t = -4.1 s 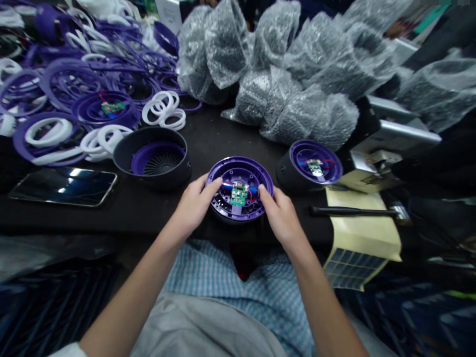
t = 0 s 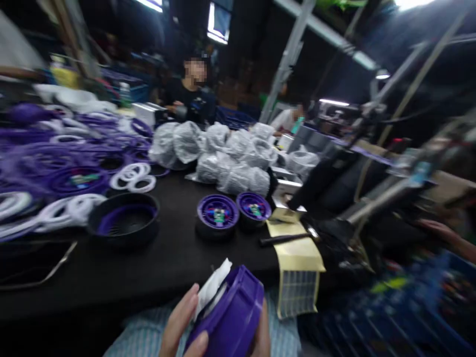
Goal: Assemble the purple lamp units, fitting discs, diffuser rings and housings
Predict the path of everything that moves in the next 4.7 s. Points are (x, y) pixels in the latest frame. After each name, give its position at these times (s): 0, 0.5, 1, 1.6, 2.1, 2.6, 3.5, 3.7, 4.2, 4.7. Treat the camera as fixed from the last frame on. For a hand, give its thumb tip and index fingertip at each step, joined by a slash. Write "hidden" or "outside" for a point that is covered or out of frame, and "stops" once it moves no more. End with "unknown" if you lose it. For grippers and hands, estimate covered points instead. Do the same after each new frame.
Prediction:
purple lamp insert with circuit board: (227, 315) (116, 305) (117, 289) (121, 208) (154, 229) (156, 230) (157, 231) (157, 233) stops

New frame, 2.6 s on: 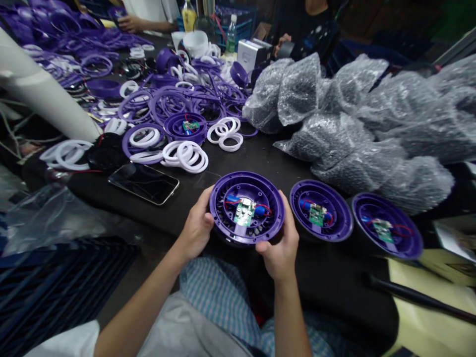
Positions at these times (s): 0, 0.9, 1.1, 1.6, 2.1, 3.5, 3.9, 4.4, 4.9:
purple lamp insert with circuit board: (247, 208) (247, 209) (246, 210) (244, 212) (243, 210) (243, 214) (244, 219) (244, 219) (245, 227)
left hand: (211, 213)/(222, 182) (214, 214)/(220, 185) (215, 214)/(220, 185) (224, 201)/(226, 182) (223, 197)/(231, 186) (215, 197)/(229, 179) (235, 263)/(225, 183) (233, 263)/(224, 183) (237, 277)/(224, 190)
right hand: (254, 242)/(280, 191) (261, 238)/(277, 193) (256, 237)/(278, 193) (269, 213)/(273, 188) (271, 210)/(270, 184) (268, 221)/(273, 192) (244, 260)/(273, 193) (241, 261)/(275, 195) (244, 272)/(279, 201)

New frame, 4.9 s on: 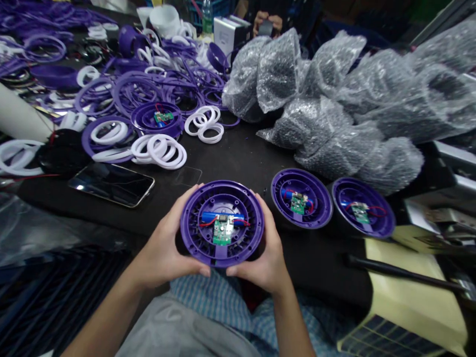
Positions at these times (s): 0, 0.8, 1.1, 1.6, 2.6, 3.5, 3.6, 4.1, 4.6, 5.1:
purple lamp insert with circuit board: (222, 224) (226, 227) (226, 225) (224, 228) (225, 228) (223, 225) (224, 222) (222, 227) (224, 224) (235, 317)
dark round lamp housing: hidden hidden hidden hidden hidden hidden hidden (219, 258) (221, 253) (242, 261)
left hand: (214, 277)/(199, 187) (214, 292)/(195, 189) (216, 283)/(196, 185) (210, 284)/(198, 189) (201, 215)/(202, 191) (200, 210)/(210, 193) (200, 210)/(210, 193) (198, 213)/(200, 205) (206, 221)/(213, 208) (208, 314)/(201, 245)
right hand: (220, 272)/(257, 194) (223, 284)/(261, 195) (226, 282)/(264, 193) (225, 281)/(259, 196) (254, 222)/(253, 191) (253, 216)/(241, 191) (253, 215)/(242, 191) (256, 222)/(249, 218) (250, 232)/(246, 220) (266, 337)/(282, 270)

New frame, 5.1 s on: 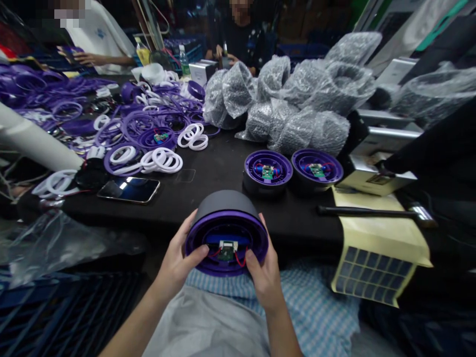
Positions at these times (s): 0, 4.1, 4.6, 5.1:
purple lamp insert with circuit board: (226, 244) (223, 187) stops
dark round lamp housing: (226, 208) (224, 204) (224, 204) (235, 199)

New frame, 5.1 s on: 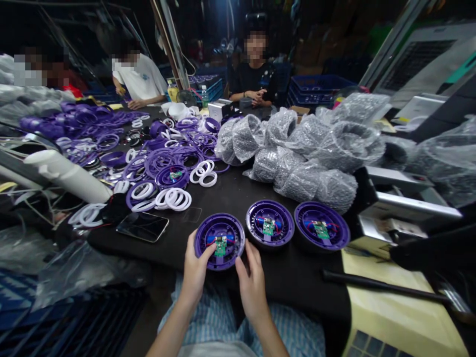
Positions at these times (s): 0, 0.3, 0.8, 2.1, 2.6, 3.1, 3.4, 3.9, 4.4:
purple lamp insert with circuit board: (219, 242) (216, 259) (251, 295) hidden hidden (296, 300) (234, 277) (215, 269) (205, 221)
dark round lamp housing: (232, 256) (239, 255) (251, 252) hidden hidden (284, 245) (262, 243) (232, 240) (207, 238)
left hand: (214, 241)/(203, 228) (210, 255)/(197, 239) (238, 288)/(227, 250) (271, 318)/(257, 247) (242, 284)/(250, 259) (254, 325)/(242, 255) (221, 274)/(207, 248) (206, 260)/(199, 242) (200, 220)/(184, 208)
right hand: (237, 257)/(243, 239) (243, 260)/(245, 248) (271, 283)/(272, 263) unknown

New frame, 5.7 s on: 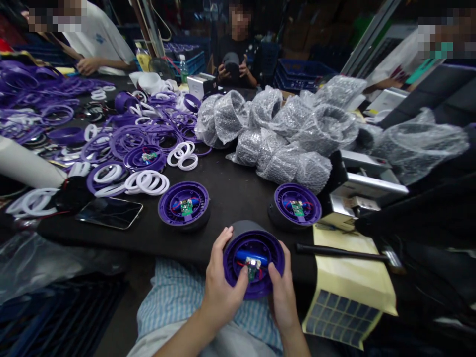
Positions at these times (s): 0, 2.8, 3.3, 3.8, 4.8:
purple lamp unit in dark housing: (254, 262) hidden (247, 238) (245, 231) (239, 193)
purple lamp unit in dark housing: (296, 207) (296, 207) (296, 207) (296, 207) (265, 240)

